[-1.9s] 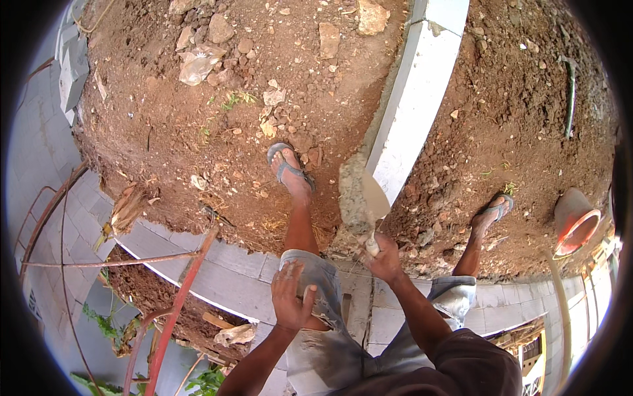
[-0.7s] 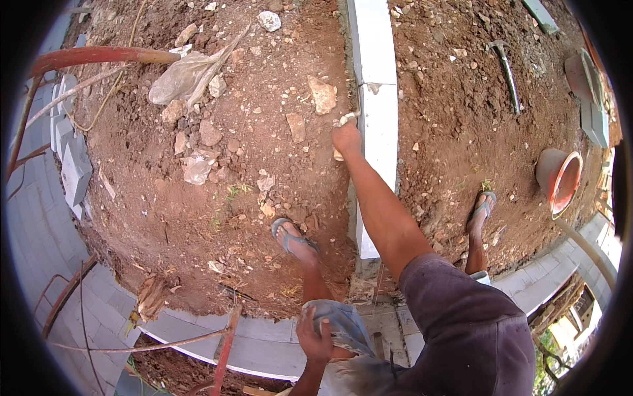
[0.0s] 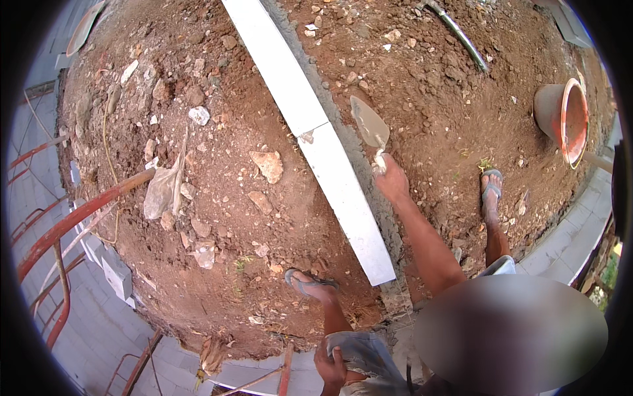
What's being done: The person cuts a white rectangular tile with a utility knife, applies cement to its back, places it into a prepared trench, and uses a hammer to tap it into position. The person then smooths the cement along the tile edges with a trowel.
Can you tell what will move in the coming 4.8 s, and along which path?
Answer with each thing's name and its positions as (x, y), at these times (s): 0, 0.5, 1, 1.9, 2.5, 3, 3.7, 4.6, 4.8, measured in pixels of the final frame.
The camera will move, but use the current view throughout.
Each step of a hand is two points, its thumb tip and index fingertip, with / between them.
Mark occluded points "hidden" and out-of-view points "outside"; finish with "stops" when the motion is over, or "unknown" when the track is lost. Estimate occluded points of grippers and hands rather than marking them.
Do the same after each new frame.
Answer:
pointed steel trowel with wooden handle: (374, 132) (336, 97) (396, 94) (324, 49) (317, 71) (318, 30) (295, 40) outside (288, 6)
left hand: (339, 347)/(327, 340) (342, 348)/(330, 341) (324, 329)/(305, 319) (381, 135)/(365, 107) (378, 140)/(368, 113) (374, 194)/(359, 171) (375, 198)/(370, 164) (364, 168)/(355, 162) (350, 177)/(343, 167)
right hand: (374, 166)/(380, 156) (342, 125)/(346, 118) (401, 135)/(396, 129) (332, 73)/(336, 68) (324, 88)/(325, 88) (318, 50)/(327, 48) (299, 58)/(304, 58) (284, 17)/(294, 15) (289, 22)/(295, 21)

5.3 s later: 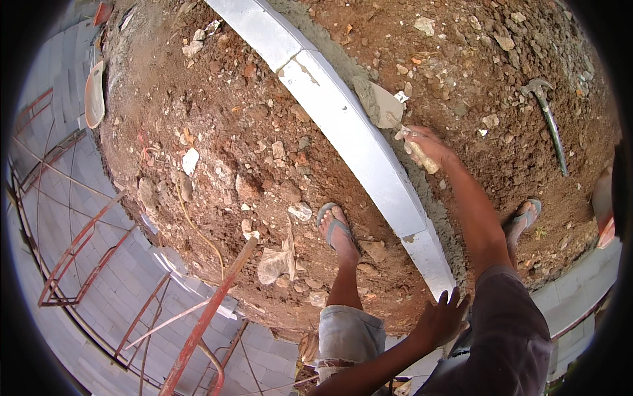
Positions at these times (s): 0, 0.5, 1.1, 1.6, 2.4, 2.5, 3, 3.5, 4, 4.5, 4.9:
pointed steel trowel with wooden handle: (385, 112) (394, 107) (405, 148) (504, 172) (421, 188) (422, 188) (450, 142) (517, 195) (503, 150) (570, 206) (586, 258)
left hand: (461, 325)/(463, 296) (465, 333)/(465, 309) (463, 336)/(466, 309) (465, 313)/(451, 305) (469, 302)/(463, 277) (472, 300)/(466, 275) (482, 279)/(472, 252) (495, 279)/(486, 256) (491, 302)/(479, 298) (362, 299)/(341, 272) (355, 329)/(350, 323)
right hand: (406, 135)/(401, 134) (398, 135)/(402, 125) (416, 181)/(416, 171) (462, 201)/(466, 193) (427, 214)/(429, 202) (436, 219)/(435, 211) (441, 177)/(447, 168) (504, 230)/(504, 221) (500, 196)/(505, 190) (550, 265)/(554, 251) (576, 300)/(583, 285)

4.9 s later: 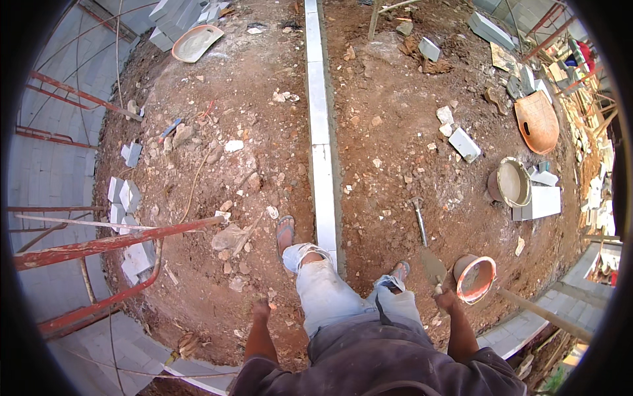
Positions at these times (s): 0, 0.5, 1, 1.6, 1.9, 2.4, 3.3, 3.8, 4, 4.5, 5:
pointed steel trowel with wooden handle: (434, 271) (458, 353) (451, 327) (493, 305) (509, 294) (487, 301) (478, 269) (470, 267) (471, 281) (492, 272) (482, 272)
left hand: (270, 303)/(266, 300) (225, 220)/(225, 209) (427, 268)/(426, 244) (441, 337)/(436, 325) (382, 377)/(375, 377) (418, 380)/(410, 377) (450, 350)/(443, 344) (451, 302)/(443, 294) (456, 283)/(450, 274) (467, 292)/(467, 280) (464, 293)/(463, 282)
right hand: (434, 296)/(439, 292) (427, 349)/(436, 352) (436, 340)/(438, 338) (481, 340)/(481, 340) (505, 306)/(505, 309) (493, 313)/(494, 309) (475, 286)/(475, 281) (475, 279)/(476, 276) (483, 288)/(484, 282) (497, 289)/(495, 283) (479, 302)/(480, 294)

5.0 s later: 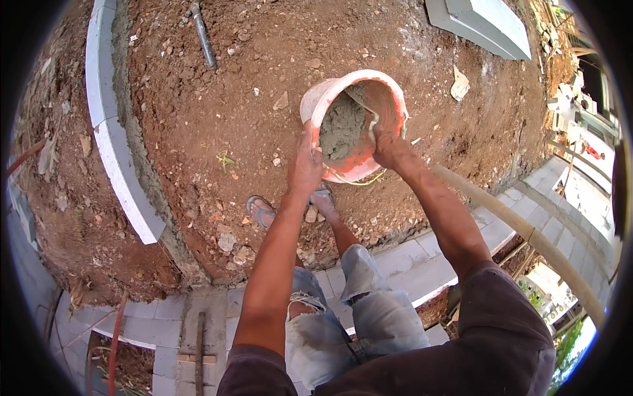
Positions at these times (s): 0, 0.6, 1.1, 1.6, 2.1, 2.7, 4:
pointed steel trowel with wooden handle: (366, 105) (399, 148) (294, 171) (177, 253) (179, 249) (194, 265) (234, 271)
orange mortar bucket with yellow handle: (354, 125) (334, 137) (221, 274) (246, 283) (258, 263) (252, 277) (237, 285)
left hand: (315, 149)/(303, 121) (330, 158)/(308, 145) (257, 279)/(249, 286) (269, 279)/(280, 284) (282, 266)/(286, 266) (272, 274)/(280, 267) (242, 282)/(232, 289)
right hand: (370, 175)/(371, 158) (411, 205)/(411, 186) (345, 206)/(337, 189) (182, 247)/(180, 231) (185, 234)/(184, 230) (187, 245)/(183, 245) (236, 155)/(237, 153)

